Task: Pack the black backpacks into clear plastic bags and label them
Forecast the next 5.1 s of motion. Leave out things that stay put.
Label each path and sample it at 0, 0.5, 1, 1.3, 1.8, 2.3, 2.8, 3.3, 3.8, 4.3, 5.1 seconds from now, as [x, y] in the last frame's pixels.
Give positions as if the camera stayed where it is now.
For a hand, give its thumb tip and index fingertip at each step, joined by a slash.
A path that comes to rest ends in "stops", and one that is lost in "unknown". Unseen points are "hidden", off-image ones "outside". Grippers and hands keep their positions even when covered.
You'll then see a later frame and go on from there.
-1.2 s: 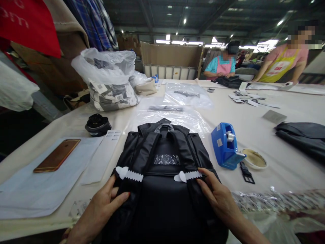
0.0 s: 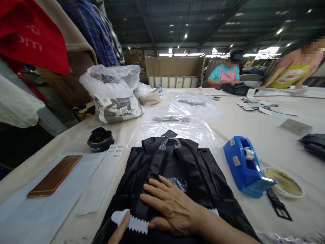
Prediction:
black backpack: [170, 193] [165, 163] stops
black and white hang tags: [170, 134] [170, 134] [170, 134] [170, 134] [168, 135] [171, 135] [168, 129] [157, 135] [160, 134] [162, 132] [163, 131]
right hand: [148, 234]/[140, 198] [150, 237]/[139, 203] [168, 204]/[168, 202] [176, 141]/[174, 138] [175, 137]/[166, 132] [171, 137]/[168, 134] [175, 125]/[171, 124] [170, 129]/[167, 133] [163, 131]/[168, 134] [163, 135]/[158, 139] [167, 135]/[169, 137]

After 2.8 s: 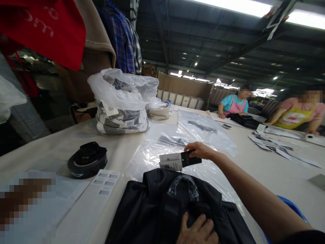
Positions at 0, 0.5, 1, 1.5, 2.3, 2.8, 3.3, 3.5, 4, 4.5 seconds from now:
black and white hang tags: [180, 160] [167, 167] [172, 168] [174, 165] [174, 162] [172, 161] [183, 164] [189, 163] [199, 165] [182, 199]
left hand: outside/[214, 236] outside/[215, 236] outside/[217, 236] outside/[217, 237] outside/[217, 237] outside/[217, 237] outside/[218, 238] outside/[218, 238] outside/[220, 239] outside/[226, 234]
right hand: [191, 157]/[185, 153] [184, 162]/[179, 167] [176, 164]/[181, 169] [175, 170]/[166, 172] [179, 169]/[181, 172] [185, 173]/[172, 173] [190, 168]/[180, 163] [191, 166]/[188, 166] [203, 166]/[203, 167] [189, 217]/[181, 215]

